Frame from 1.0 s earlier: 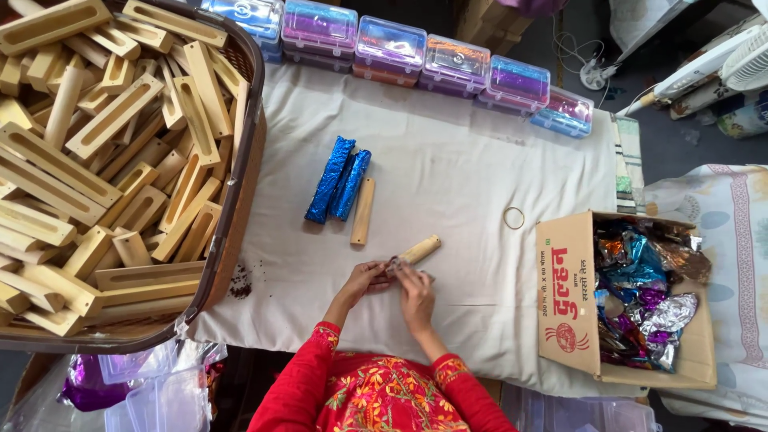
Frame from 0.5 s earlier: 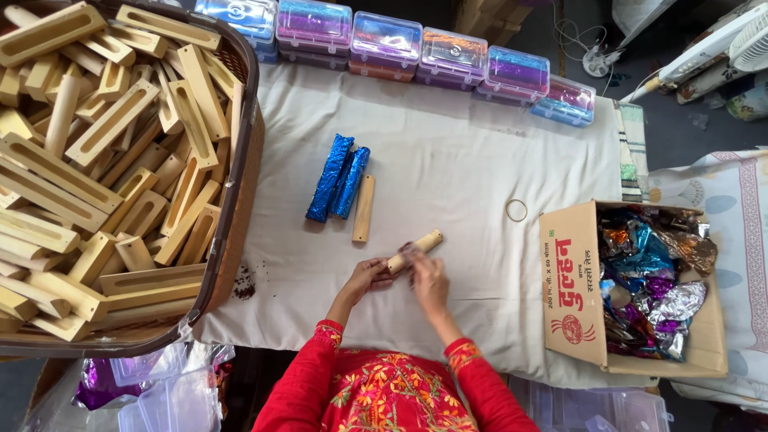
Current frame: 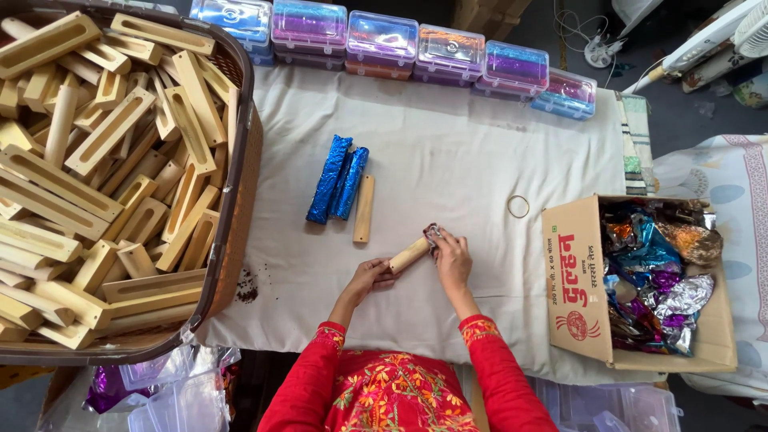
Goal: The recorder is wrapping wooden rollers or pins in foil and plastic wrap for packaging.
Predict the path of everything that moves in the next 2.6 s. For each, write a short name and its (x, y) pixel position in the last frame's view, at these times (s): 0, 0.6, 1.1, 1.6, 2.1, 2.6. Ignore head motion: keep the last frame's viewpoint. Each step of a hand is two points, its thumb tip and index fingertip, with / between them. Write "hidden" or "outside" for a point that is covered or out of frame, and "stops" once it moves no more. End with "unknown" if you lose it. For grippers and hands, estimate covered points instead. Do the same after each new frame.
small reddish sandpaper scrap: (432, 233) (428, 231) (432, 232) (430, 239) (411, 252) (400, 261)
right hand: (441, 247)/(434, 233) (438, 249)/(429, 229) (441, 249)/(433, 230) (438, 252)/(432, 241) (423, 268)/(414, 255) (412, 276)/(404, 261)

